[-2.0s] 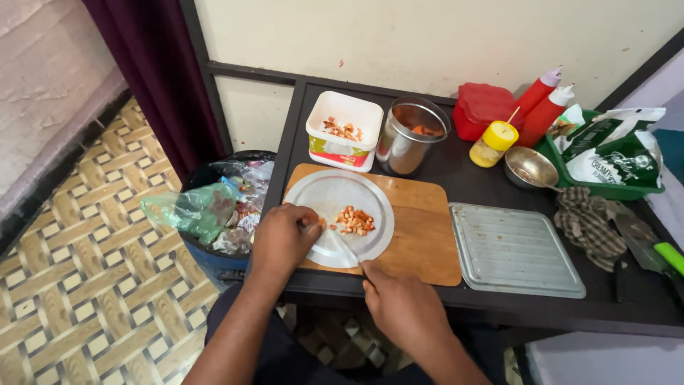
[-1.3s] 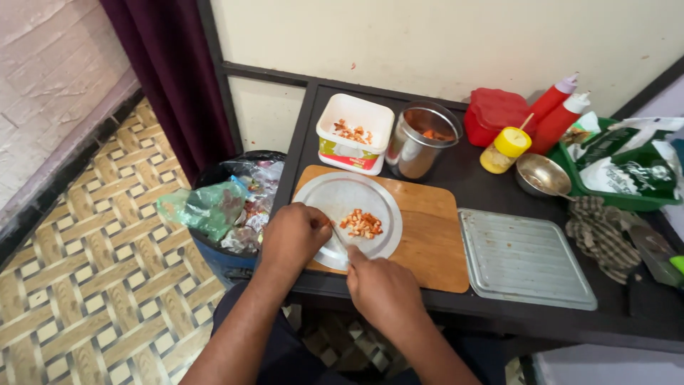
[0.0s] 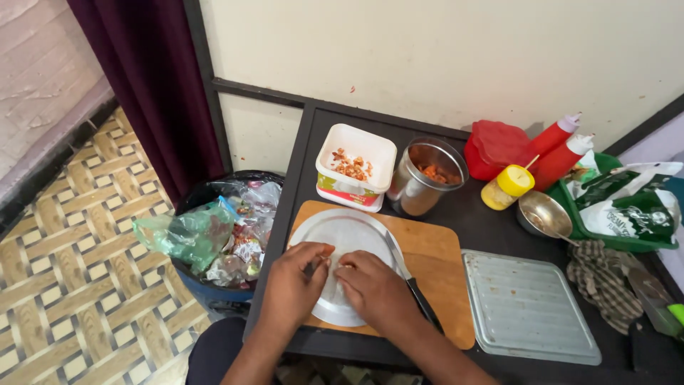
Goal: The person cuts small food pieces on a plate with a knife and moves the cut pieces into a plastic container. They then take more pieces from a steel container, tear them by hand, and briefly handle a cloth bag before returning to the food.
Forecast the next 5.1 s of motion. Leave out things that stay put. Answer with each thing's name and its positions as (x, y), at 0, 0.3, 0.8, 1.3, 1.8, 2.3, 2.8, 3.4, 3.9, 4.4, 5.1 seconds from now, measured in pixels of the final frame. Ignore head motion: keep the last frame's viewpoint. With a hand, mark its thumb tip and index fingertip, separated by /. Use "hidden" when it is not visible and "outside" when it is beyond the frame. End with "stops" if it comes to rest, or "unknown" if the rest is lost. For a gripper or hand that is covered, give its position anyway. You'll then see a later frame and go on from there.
bunch of diced orange-white food: hidden (351, 269) (360, 264) (364, 164) (363, 168) (363, 168) (363, 168) (363, 168) hidden hidden hidden
left hand: (327, 263)/(328, 248) (328, 261)/(329, 248) (331, 261)/(329, 247) (331, 260)/(330, 247) (331, 258)/(329, 246) (333, 262)/(330, 251) (331, 259)/(330, 248) (344, 195)/(339, 158) (340, 194)/(338, 187) (345, 193)/(343, 173) (352, 199)/(349, 180)
right hand: (342, 287)/(338, 274) (364, 292)/(344, 271) (358, 260)/(349, 249) (370, 141)/(368, 134) (375, 268)/(355, 256) (387, 301)/(368, 285) (396, 213)/(388, 202) (394, 153)/(388, 143) (359, 181)/(358, 159) (383, 146)/(373, 136) (422, 168)/(425, 164)

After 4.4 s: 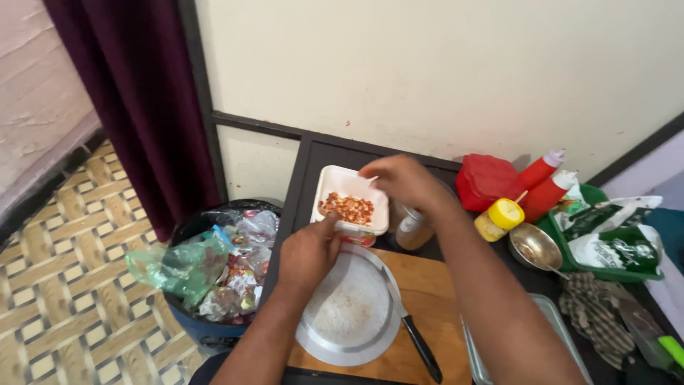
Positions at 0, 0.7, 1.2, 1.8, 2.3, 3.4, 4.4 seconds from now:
black-handled knife: (407, 320) (407, 320) (407, 320) (407, 320) (407, 320) (407, 318) (371, 330)
orange-coated food chunk: hidden hidden hidden hidden (415, 192) (344, 304) (348, 306)
left hand: (339, 235)/(337, 215) (346, 241)/(344, 221) (345, 240)/(343, 219) (346, 239)/(343, 218) (341, 237)/(339, 216) (345, 316)/(343, 303) (349, 316)/(348, 300)
right hand: (377, 188)/(366, 177) (414, 206)/(417, 202) (419, 206)/(420, 207) (406, 203)/(403, 197) (414, 200)/(412, 182) (408, 334)/(414, 324) (376, 366)/(372, 326)

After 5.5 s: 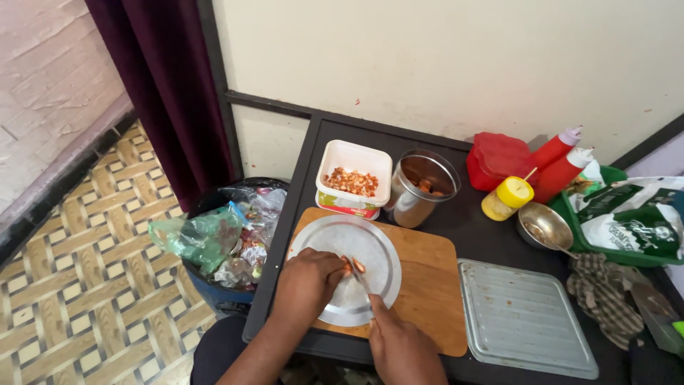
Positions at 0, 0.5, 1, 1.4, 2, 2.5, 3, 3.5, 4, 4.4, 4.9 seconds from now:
black-handled knife: (369, 293) (370, 306) (369, 296) (350, 266) (380, 313) (374, 309) (366, 304) (367, 315) (364, 304) (359, 303) (377, 301)
left hand: (344, 272)/(344, 267) (344, 272)/(342, 266) (343, 273)/(343, 266) (339, 272)/(342, 263) (339, 279)/(336, 265) (336, 282)/(336, 268) (338, 283)/(339, 274) (338, 280)/(336, 271) (338, 281)/(339, 274) (336, 279)/(335, 271) (340, 285)/(332, 258)
right hand: (373, 326)/(372, 292) (378, 339)/(376, 308) (376, 327)/(375, 292) (357, 300)/(357, 273) (387, 339)/(386, 304) (377, 331)/(377, 300) (372, 331)/(370, 299) (380, 351)/(375, 308) (370, 334)/(367, 299) (368, 335)/(367, 303) (380, 328)/(380, 296)

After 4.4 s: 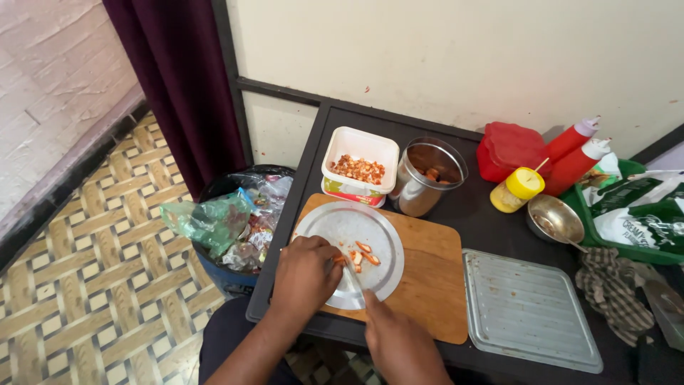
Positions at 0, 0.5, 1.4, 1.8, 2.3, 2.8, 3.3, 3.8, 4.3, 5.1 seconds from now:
black-handled knife: (361, 290) (380, 289) (346, 267) (367, 300) (369, 300) (352, 282) (375, 299) (352, 280) (372, 299) (356, 293)
left hand: (339, 266)/(338, 258) (343, 272)/(335, 245) (333, 263)/(333, 256) (330, 257)/(330, 249) (339, 270)/(339, 266) (333, 265)/(333, 265) (333, 270)/(333, 265) (335, 266)/(336, 263) (324, 264)/(325, 261) (331, 267)/(332, 259)
right hand: (370, 322)/(370, 291) (381, 315)/(383, 284) (357, 302)/(358, 276) (380, 334)/(374, 293) (375, 327)/(374, 292) (356, 312)/(360, 286) (377, 324)/(381, 292) (360, 313)/(365, 287) (377, 326)/(380, 290) (360, 322)/(362, 288)

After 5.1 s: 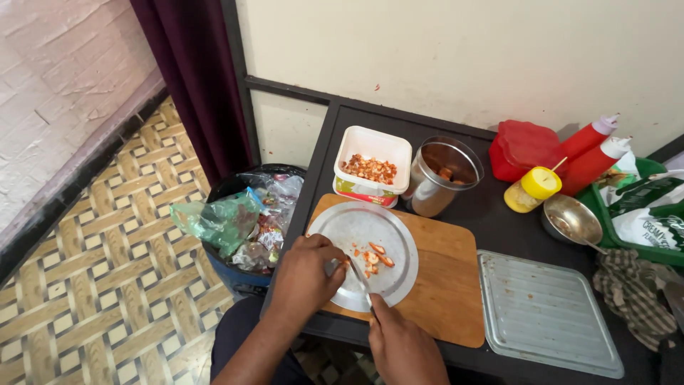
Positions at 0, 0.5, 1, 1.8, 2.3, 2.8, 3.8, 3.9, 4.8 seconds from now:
black-handled knife: (368, 294) (370, 304) (365, 291) (383, 298) (358, 283) (392, 307) (381, 313) (382, 309) (356, 302)
orange-coated food chunk: (345, 263) (348, 265) (344, 262) (343, 261) (352, 264) (361, 266) (340, 265) stops
left hand: (343, 268)/(344, 260) (343, 270)/(341, 258) (341, 270)/(342, 260) (341, 267)/(338, 259) (341, 268)/(340, 259) (353, 268)/(359, 263) (342, 268)/(336, 262) (335, 259)/(333, 254) (334, 267)/(329, 261)
right hand: (372, 324)/(374, 290) (381, 347)/(381, 308) (371, 325)/(371, 289) (389, 329)/(391, 294) (365, 312)/(368, 282) (400, 339)/(398, 303) (389, 340)/(387, 306) (387, 336)/(387, 309) (363, 332)/(361, 292)

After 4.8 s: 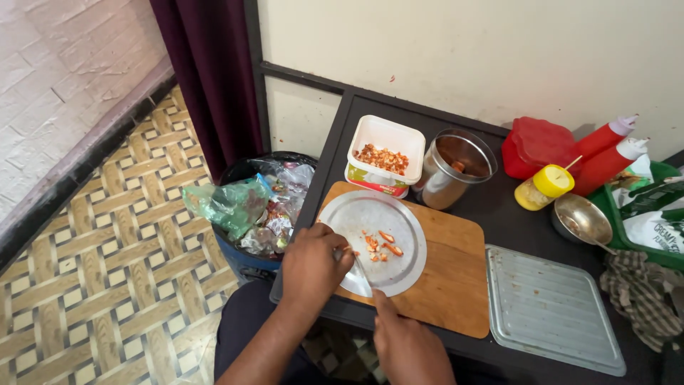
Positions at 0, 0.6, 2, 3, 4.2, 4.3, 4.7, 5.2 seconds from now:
black-handled knife: (369, 289) (366, 275) (389, 294) (394, 296) (415, 300) (417, 301) (429, 301) (432, 299)
left hand: (349, 254)/(344, 248) (346, 254)/(347, 248) (356, 252)/(356, 250) (359, 258)/(357, 253) (362, 243)/(370, 232) (364, 243)/(371, 239) (398, 257)/(397, 252) (370, 241)/(368, 235)
right hand: (375, 318)/(374, 280) (373, 310)/(373, 273) (399, 330)/(396, 293) (395, 318)/(398, 288) (419, 327)/(420, 292) (422, 325)/(424, 294) (433, 331)/(430, 288) (437, 322)/(440, 292)

